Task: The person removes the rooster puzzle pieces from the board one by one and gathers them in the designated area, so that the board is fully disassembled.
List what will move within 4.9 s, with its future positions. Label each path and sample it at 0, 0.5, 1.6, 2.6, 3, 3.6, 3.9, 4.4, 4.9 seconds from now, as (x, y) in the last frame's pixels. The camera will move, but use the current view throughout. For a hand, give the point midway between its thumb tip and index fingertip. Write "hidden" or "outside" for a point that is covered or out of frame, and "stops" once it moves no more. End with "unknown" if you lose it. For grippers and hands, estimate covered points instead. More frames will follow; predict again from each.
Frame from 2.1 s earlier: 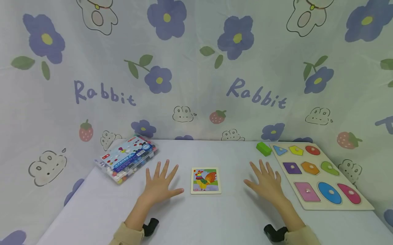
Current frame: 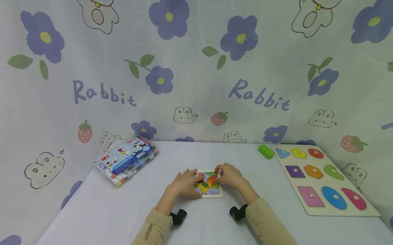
green and red puzzle piece: (214, 176) (215, 174) (220, 172) (239, 170) (250, 168) (261, 168) (265, 168) (268, 168) (269, 169)
right hand: (212, 180) (211, 179) (219, 172) (240, 169) (251, 167) (262, 168) (266, 169) (268, 170) (270, 171)

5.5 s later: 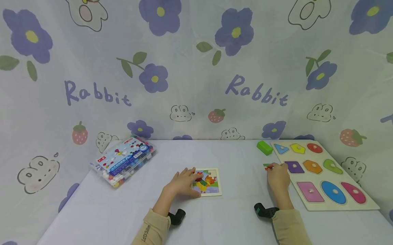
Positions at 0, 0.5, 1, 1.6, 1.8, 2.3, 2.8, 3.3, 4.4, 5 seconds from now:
light blue and green puzzle piece: (206, 174) (206, 174) (206, 174) (206, 174) (206, 174) (206, 174) (206, 174) (205, 173) (219, 167) (228, 165)
right hand: (269, 170) (256, 160) (243, 160) (228, 164) (223, 165) (211, 171) (206, 175) (205, 177) (220, 168) (230, 165)

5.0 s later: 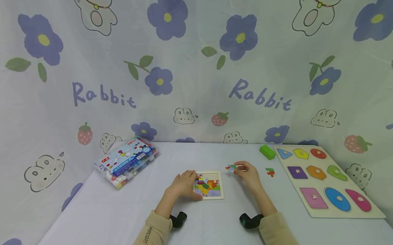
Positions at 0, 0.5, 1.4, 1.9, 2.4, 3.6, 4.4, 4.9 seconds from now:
light blue and green puzzle piece: (231, 168) (237, 166) (247, 166) (257, 165) (259, 170) hidden (259, 172) (259, 172)
right hand: (232, 168) (238, 167) (249, 166) (261, 165) (262, 170) (252, 163) (225, 166) (213, 170)

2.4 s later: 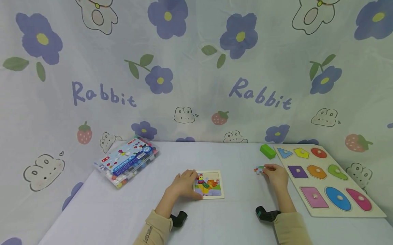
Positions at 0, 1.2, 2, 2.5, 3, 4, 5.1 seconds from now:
rooster head puzzle piece: (200, 176) (200, 176) (200, 176) (200, 176) (200, 176) (200, 177) (216, 171)
right hand: (263, 170) (252, 163) (226, 166) (213, 169) (204, 174) (198, 181) (215, 170)

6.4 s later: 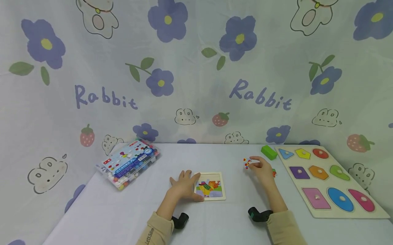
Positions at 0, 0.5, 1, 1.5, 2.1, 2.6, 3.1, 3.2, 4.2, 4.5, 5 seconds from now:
rooster head puzzle piece: (247, 163) (252, 167) (251, 172) stops
orange rooster tail puzzle piece: (216, 184) (216, 184) (216, 184) (216, 184) (216, 184) (216, 184) (216, 184) (216, 185) (216, 184) (218, 179) (221, 175)
right hand: (247, 163) (254, 166) (251, 171) (251, 168) (238, 162) (226, 168) (217, 184) (216, 185) (216, 185) (218, 180) (222, 177)

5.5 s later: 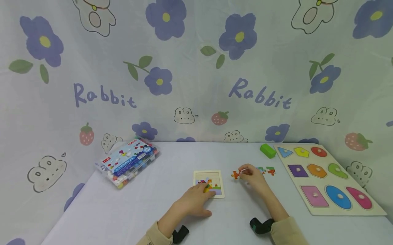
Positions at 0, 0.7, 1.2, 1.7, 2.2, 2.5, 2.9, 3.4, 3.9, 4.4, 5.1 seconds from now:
orange rooster tail puzzle piece: (236, 175) (253, 171) (263, 170) (271, 176) (272, 178) stops
right hand: (237, 173) (256, 169) (268, 169) (275, 177) (277, 178) (276, 178) (274, 175) (253, 169) (240, 171) (232, 172) (212, 177)

